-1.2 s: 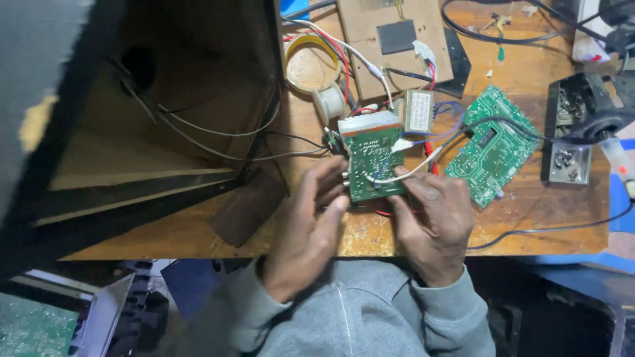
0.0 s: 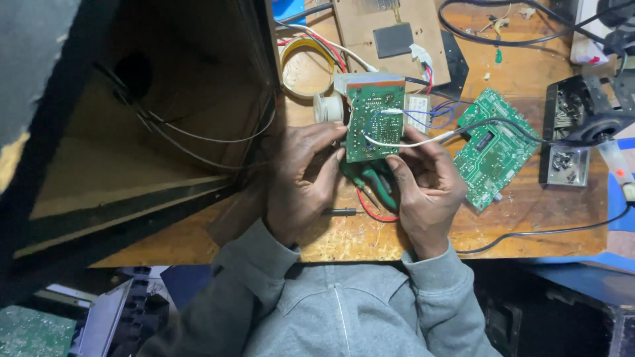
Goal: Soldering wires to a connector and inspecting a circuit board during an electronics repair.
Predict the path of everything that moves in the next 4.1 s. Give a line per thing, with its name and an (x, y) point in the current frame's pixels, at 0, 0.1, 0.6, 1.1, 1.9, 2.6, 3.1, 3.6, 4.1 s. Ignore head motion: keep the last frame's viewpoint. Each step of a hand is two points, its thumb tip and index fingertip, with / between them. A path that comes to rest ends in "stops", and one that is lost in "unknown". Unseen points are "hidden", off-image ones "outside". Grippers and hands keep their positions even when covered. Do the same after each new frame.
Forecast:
green circuit board with heatsink: (375, 121) (376, 120) (371, 127) (371, 127) (371, 127) (333, 158) (344, 140) (359, 132) (356, 136)
red and black wire leads: hidden hidden hidden hidden outside (262, 138) (257, 139) (288, 222) (308, 240)
left hand: (343, 149)/(344, 129) (344, 148)/(345, 127) (312, 186)/(319, 167) (339, 200)/(338, 171) (311, 139)/(286, 101) (259, 130)/(291, 120) (250, 149)/(311, 134) (211, 68)/(265, 21) (261, 71)/(319, 18)
right hand: (391, 157)/(411, 131) (391, 155)/(410, 130) (416, 164)/(420, 162) (346, 41)/(359, 45) outside (307, 223)/(303, 170) (346, 183)/(341, 147) (356, 193)/(343, 173) (353, 308)/(377, 152)

